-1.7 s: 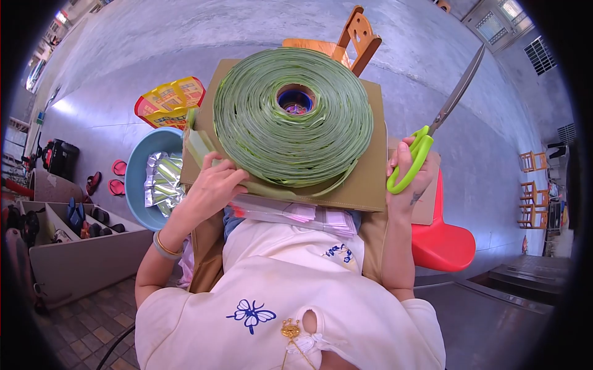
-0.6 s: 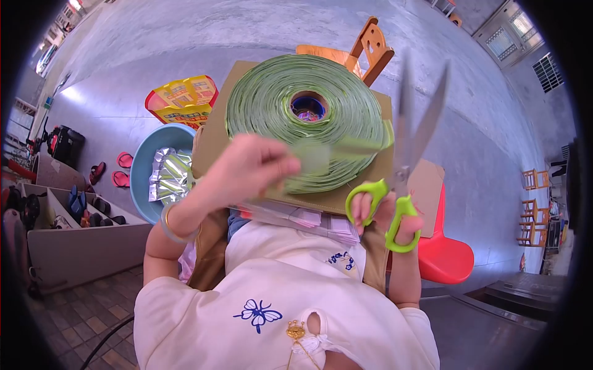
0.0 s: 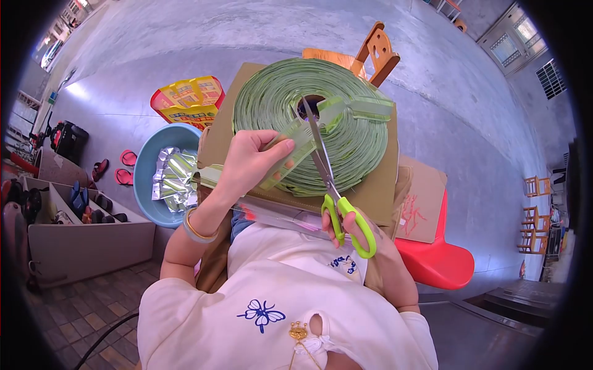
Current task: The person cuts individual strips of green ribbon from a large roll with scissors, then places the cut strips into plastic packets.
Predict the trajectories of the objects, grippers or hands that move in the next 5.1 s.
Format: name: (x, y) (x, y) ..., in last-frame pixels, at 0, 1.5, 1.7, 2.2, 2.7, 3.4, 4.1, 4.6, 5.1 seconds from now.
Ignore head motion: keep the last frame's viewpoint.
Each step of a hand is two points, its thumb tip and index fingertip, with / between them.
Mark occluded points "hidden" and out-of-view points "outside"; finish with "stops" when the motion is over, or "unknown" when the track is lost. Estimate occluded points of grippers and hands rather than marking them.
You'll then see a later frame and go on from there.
green-handled scissors: (331, 188) (321, 121) (362, 131) stops
cut strip of green ribbon: (283, 157) (73, 109) (315, 76) (323, 73) (312, 95) (336, 85) (345, 67) (419, 75) (393, 119)
left hand: (292, 144)/(293, 151) (52, 87)/(72, 71) (317, 83)/(316, 42) (220, 124)/(240, 112) (335, 81)/(337, 68) (211, 100)/(211, 100) (291, 78)/(305, 78) (305, 164)/(320, 103) (328, 171)/(344, 172)
right hand: (351, 214)/(328, 227) (336, 138)/(347, 126) (377, 100)/(347, 102) (429, 51)/(414, 54) (348, 97)/(315, 48) (438, 79)/(425, 63) (369, 37)/(350, 33) (464, 54)/(457, 43) (462, 92)/(454, 82)

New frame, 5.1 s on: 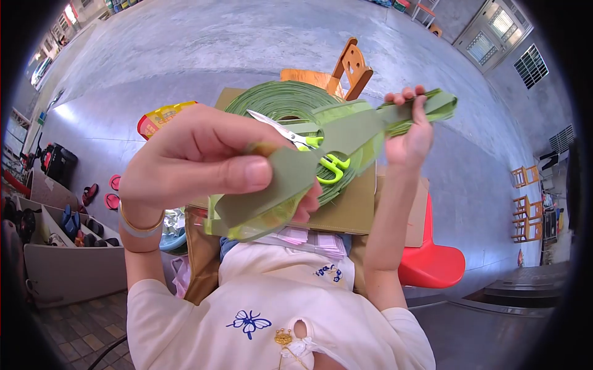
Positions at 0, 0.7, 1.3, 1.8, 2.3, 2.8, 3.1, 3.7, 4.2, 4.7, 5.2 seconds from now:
cut strip of green ribbon: (352, 132) (316, 145) (308, 159) (304, 167) (299, 156) (301, 160) (315, 143) (343, 164) (332, 160) (303, 162) (308, 177)
left hand: (277, 181)/(299, 183) (317, 105)/(324, 106) (291, 156)/(313, 109) (291, 148)/(296, 132) (286, 135)/(285, 126) (288, 133)/(293, 120) (300, 112)/(298, 85) (247, 198)/(258, 191) (313, 204)/(318, 200) (301, 166)/(285, 168) (302, 190)/(293, 184)
right hand: (426, 97)/(417, 89) (373, 108)/(295, 104) (293, 167)/(279, 169) (289, 156)/(275, 165) (293, 160)/(273, 154) (297, 161)/(272, 170) (314, 136)/(296, 148) (412, 131)/(400, 123) (327, 141)/(308, 141) (296, 156)/(289, 141) (296, 163)/(289, 151)

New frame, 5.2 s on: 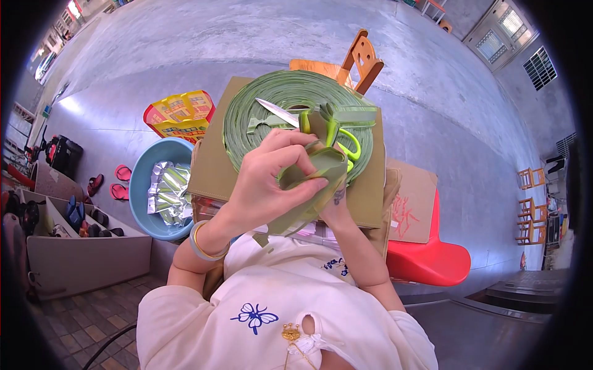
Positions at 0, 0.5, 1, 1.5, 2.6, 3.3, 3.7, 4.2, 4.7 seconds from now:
cut strip of green ribbon: (320, 166) (310, 171) (305, 167) (298, 177) (334, 141) (328, 153) (326, 156) (335, 146) (346, 143)
left hand: (313, 180)/(305, 173) (304, 161)/(302, 148) (297, 148)/(290, 144) (291, 158)/(297, 149) (307, 164)/(315, 154) (295, 196)/(318, 189) (302, 190)/(319, 186) (305, 172)/(306, 173) (317, 177)/(316, 163)
right hand: (308, 152)/(301, 140) (311, 151)/(290, 147) (296, 168)/(283, 155) (292, 187)/(285, 198) (329, 140)/(310, 136) (335, 139)/(311, 132) (331, 142)/(305, 133) (342, 137)/(323, 131) (344, 140)/(325, 134)

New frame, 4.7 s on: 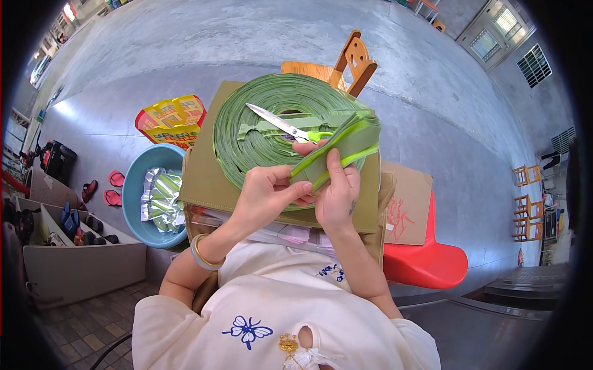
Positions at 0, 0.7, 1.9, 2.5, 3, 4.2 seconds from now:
cut strip of green ribbon: (338, 151) (289, 172) (322, 154) (344, 149) (345, 157) (367, 201)
clear plastic packet: hidden hidden hidden (282, 237) (292, 239) (312, 166)
left hand: (309, 186)/(308, 172) (273, 155)/(277, 149) (250, 235)/(251, 230) (270, 237)/(273, 230) (283, 230)/(293, 223) (270, 172)/(291, 155)
right hand: (337, 148)/(316, 142) (297, 184)/(293, 189) (325, 160)/(314, 178) (347, 153)/(332, 171) (350, 166)/(331, 186) (369, 210)/(346, 227)

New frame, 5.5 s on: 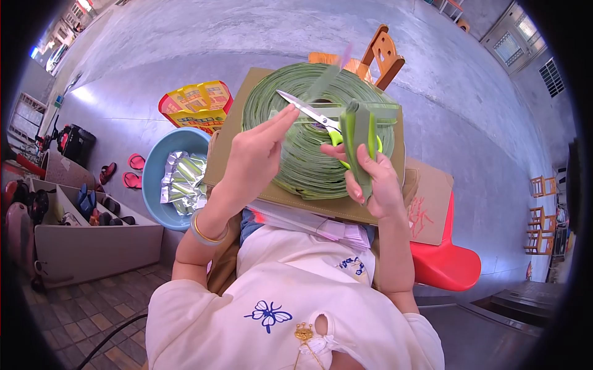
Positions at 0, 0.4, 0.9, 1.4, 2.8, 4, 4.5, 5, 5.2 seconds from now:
cut strip of green ribbon: (359, 141) (364, 136) (372, 139) (306, 169) (314, 154) (306, 141) (284, 125) (281, 125) (279, 126)
clear plastic packet: (317, 91) (337, 117) (339, 107) (288, 106) (299, 131) (296, 126) (283, 123) (281, 125) (277, 124)
left hand: (279, 137)/(292, 113) (324, 184)/(332, 157) (304, 148)/(315, 126) (284, 124)/(287, 100) (302, 168)/(326, 162) (307, 165)/(315, 138) (304, 171)/(291, 128) (302, 172)/(287, 137) (303, 171)/(286, 137)
right hand: (367, 142)/(341, 144) (371, 137)/(345, 132) (378, 138)/(353, 138) (311, 179)/(307, 197) (311, 171)/(305, 182) (321, 180)/(319, 158) (289, 177)/(300, 138) (316, 179)/(317, 174) (315, 179)/(317, 177)

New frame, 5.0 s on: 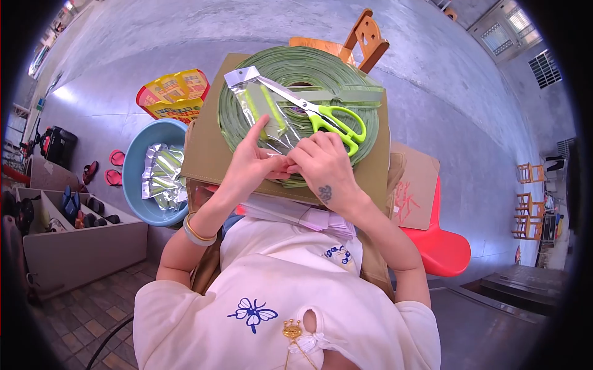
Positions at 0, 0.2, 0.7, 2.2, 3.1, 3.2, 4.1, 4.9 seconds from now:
green-handled scissors: (312, 110) (312, 110) (312, 110) (312, 110) (312, 110) (312, 110) (311, 110) (442, 117)
cut strip of green ribbon: (259, 111) (257, 112) (271, 121) (280, 138) (281, 144) (282, 146) (169, 165) hidden
clear plastic packet: (259, 111) (256, 111) (272, 123) (279, 135) (282, 140) (282, 139) (169, 165) hidden
left hand: (281, 159)/(265, 123) (282, 158)/(264, 122) (277, 172)/(267, 137) (271, 188)/(267, 184) (264, 182)/(263, 187) (266, 184)/(264, 189) (165, 175)/(170, 179) (232, 6)/(236, 6)
right hand: (296, 166)/(297, 161) (295, 166)/(298, 164) (432, 173)/(435, 178) (298, 180)/(300, 178) (299, 174)/(297, 165) (301, 169)/(301, 164) (340, 133)/(346, 120) (423, 125)/(420, 128)

